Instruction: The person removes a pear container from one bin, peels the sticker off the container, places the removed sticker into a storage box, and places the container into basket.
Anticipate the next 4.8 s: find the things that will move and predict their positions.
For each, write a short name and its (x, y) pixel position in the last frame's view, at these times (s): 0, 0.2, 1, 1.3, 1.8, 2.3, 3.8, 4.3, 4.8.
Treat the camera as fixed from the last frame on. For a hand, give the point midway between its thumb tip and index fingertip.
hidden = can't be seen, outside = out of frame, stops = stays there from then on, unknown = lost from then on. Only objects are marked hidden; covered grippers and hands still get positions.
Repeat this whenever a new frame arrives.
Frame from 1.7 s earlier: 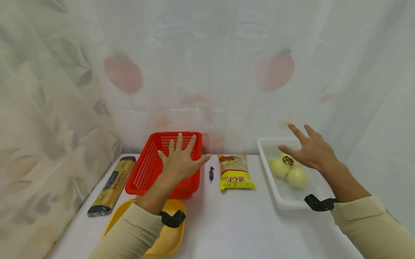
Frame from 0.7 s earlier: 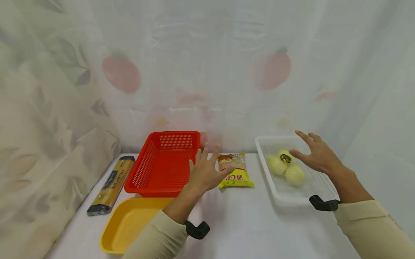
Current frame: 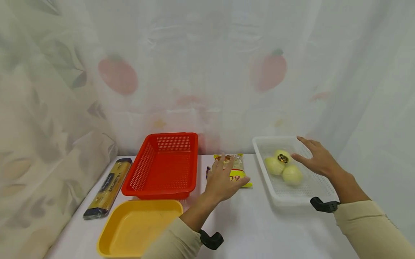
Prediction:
left hand: (237, 168) (244, 171) (260, 178) (264, 180) (270, 184) (276, 188) (278, 193) stops

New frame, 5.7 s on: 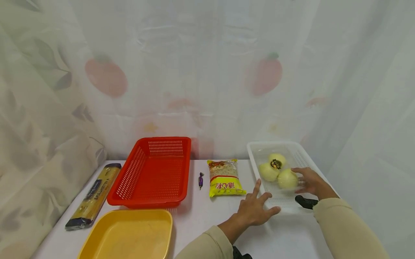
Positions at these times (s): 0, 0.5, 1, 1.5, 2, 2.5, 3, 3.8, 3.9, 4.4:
clear plastic container of pears: (278, 170) (283, 168) (286, 167) (288, 165) (289, 165) (288, 165) (286, 168) (274, 175) (271, 176) (262, 180)
round black and gold sticker: (276, 164) (282, 161) (285, 159) (288, 155) (289, 155) (287, 155) (285, 156) (272, 164) (270, 165) (261, 169)
left hand: (273, 203) (272, 202) (272, 202) (272, 202) (271, 202) (263, 193) (253, 167) (250, 166) (247, 168) (238, 171)
right hand: (293, 170) (301, 168) (302, 167) (307, 165) (310, 165) (308, 164) (307, 166) (291, 172) (287, 175) (279, 182)

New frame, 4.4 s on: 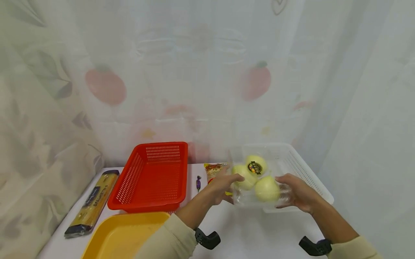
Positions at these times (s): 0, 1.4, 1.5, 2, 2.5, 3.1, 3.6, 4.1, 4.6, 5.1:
clear plastic container of pears: (256, 178) (236, 193) (235, 194) (232, 202) (230, 207) (227, 216) (227, 220) (225, 223) stops
round black and gold sticker: (255, 168) (236, 184) (235, 186) (232, 193) (229, 199) (227, 207) (226, 211) (224, 213) stops
left hand: (234, 171) (215, 187) (214, 189) (209, 197) (205, 203) (205, 210) (203, 215) (201, 218) stops
right hand: (272, 180) (257, 198) (256, 200) (252, 207) (248, 213) (246, 220) (245, 225) stops

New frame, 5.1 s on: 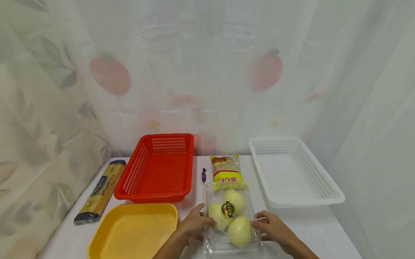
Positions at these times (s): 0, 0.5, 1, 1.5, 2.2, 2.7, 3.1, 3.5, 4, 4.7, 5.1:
right hand: (249, 222) (251, 204) (239, 194) (227, 194) (222, 202) (221, 204) (221, 203) (222, 207) (222, 206) (228, 202) (231, 202)

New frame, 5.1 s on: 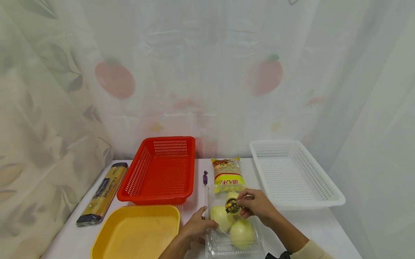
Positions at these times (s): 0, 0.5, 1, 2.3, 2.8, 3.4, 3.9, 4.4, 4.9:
left hand: (206, 217) (206, 216) (203, 212) (184, 204) (167, 203) (146, 202) (130, 206) (120, 209) (110, 213)

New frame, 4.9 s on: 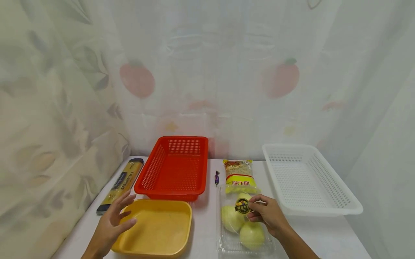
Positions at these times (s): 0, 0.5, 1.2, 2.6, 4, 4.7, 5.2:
round black and gold sticker: (243, 206) (243, 206) (243, 205) (242, 206) (215, 196) (192, 197) (178, 198)
left hand: (128, 203) (123, 210) (119, 218) (126, 232) stops
right hand: (243, 205) (244, 205) (244, 205) (244, 204) (218, 195) (194, 195) (180, 196)

